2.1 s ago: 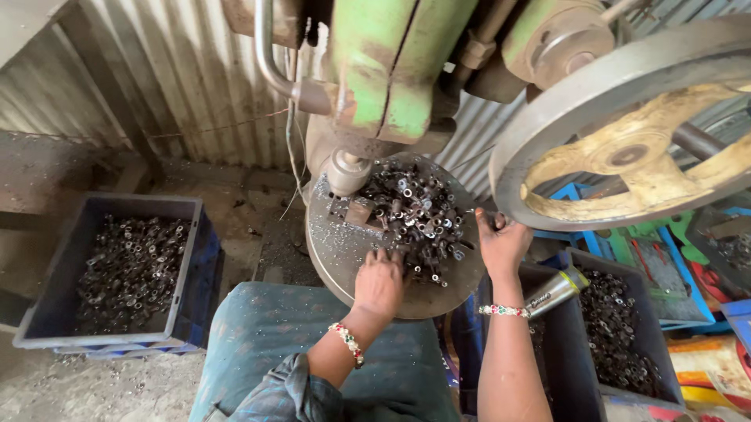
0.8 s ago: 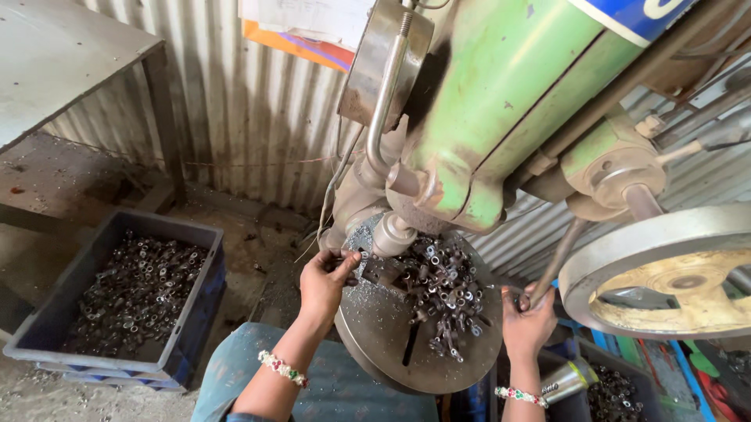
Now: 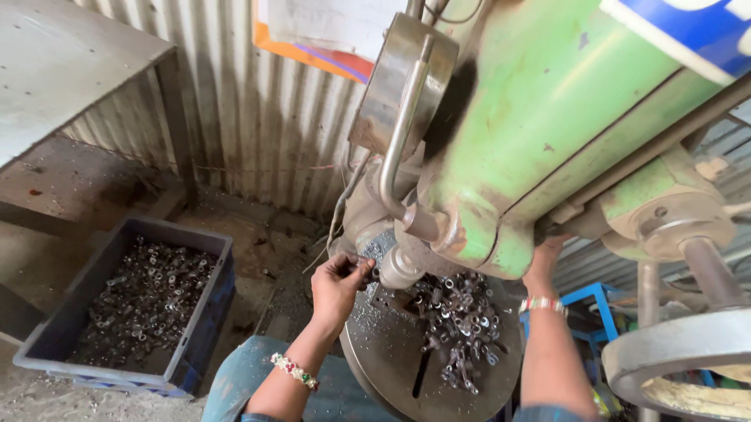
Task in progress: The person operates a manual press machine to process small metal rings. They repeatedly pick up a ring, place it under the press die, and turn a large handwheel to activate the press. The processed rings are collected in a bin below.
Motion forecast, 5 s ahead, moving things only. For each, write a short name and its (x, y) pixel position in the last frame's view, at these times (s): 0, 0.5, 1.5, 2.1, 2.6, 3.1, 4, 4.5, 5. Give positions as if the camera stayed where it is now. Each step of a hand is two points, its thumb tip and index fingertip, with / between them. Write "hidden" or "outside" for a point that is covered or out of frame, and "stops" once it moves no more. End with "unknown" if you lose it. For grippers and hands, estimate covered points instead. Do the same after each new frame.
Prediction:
steel feed lever: (576, 290) (571, 291) hidden (553, 327) (543, 318) (576, 279) (579, 285) (562, 238) (581, 293)
small metal ring fitting: (361, 266) (342, 263) (364, 262) (195, 292) hidden hidden hidden hidden hidden
small metal ring fitting: hidden hidden hidden hidden hidden hidden (364, 271) (369, 274) (335, 257)
left hand: (370, 261)/(366, 266) (335, 248)/(326, 265) (376, 253)/(373, 267) (206, 263)/(212, 274) (433, 342)/(436, 333) (400, 353)/(408, 337) (367, 274)/(372, 265) (370, 264)/(372, 264) (338, 248)/(333, 262)
right hand: (530, 216)/(562, 203) (510, 315)/(549, 310) (507, 217)/(556, 204) (530, 318)/(554, 318) (513, 304)/(535, 301) (519, 301)/(546, 304) (520, 308)/(546, 312) (508, 236)/(554, 225) (515, 324)/(554, 319)

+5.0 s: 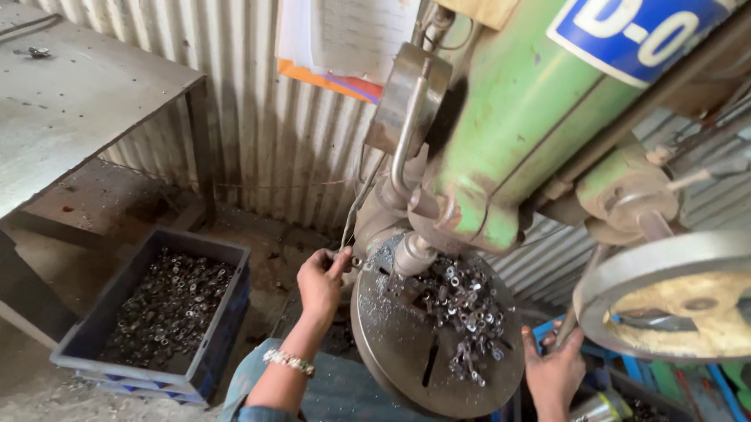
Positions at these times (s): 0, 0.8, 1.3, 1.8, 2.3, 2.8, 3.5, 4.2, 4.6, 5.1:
steel feed lever: (582, 293) (581, 296) (573, 285) (546, 261) (544, 294) (541, 328) (586, 286) (583, 284) (582, 285) (568, 260)
small metal ring fitting: (350, 259) (374, 275) (377, 277) (378, 266) (306, 286) hidden hidden hidden hidden hidden
small metal ring fitting: hidden hidden hidden hidden hidden hidden hidden (352, 287) (373, 274) (377, 272)
left hand: (352, 250)/(347, 265) (371, 264)/(359, 271) (382, 267)/(383, 276) (373, 247)/(373, 258) (317, 282)/(315, 280) (453, 381)/(464, 363) (444, 366)/(448, 338) (360, 295)/(359, 277) (372, 277)/(374, 267) (379, 270)/(381, 259)
right hand: (520, 324)/(558, 319) (517, 328)/(555, 324) (506, 304)/(552, 293) (503, 270)/(552, 252) (529, 311)/(557, 308) (518, 311)/(537, 319) (528, 310)/(558, 310) (525, 313)/(556, 308) (525, 314)/(557, 308) (510, 271)/(561, 255)

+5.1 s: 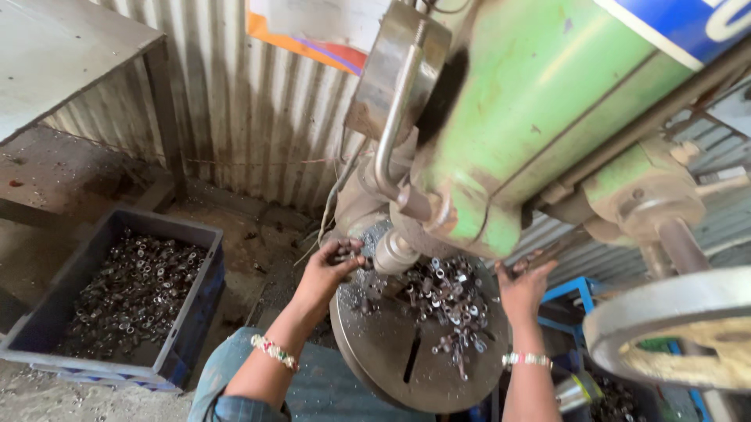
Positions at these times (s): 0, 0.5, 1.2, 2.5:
steel feed lever: (554, 250) (560, 262) (565, 272) (572, 277)
small metal ring fitting: (359, 260) (340, 250) (350, 260) (122, 293)
left hand: (361, 258)/(363, 246) (342, 243)/(343, 245) (353, 253)/(349, 264) (237, 263)/(248, 258)
right hand: (494, 259)/(547, 244) (493, 279)/(538, 269) (498, 309)/(534, 303) (508, 312)/(546, 310)

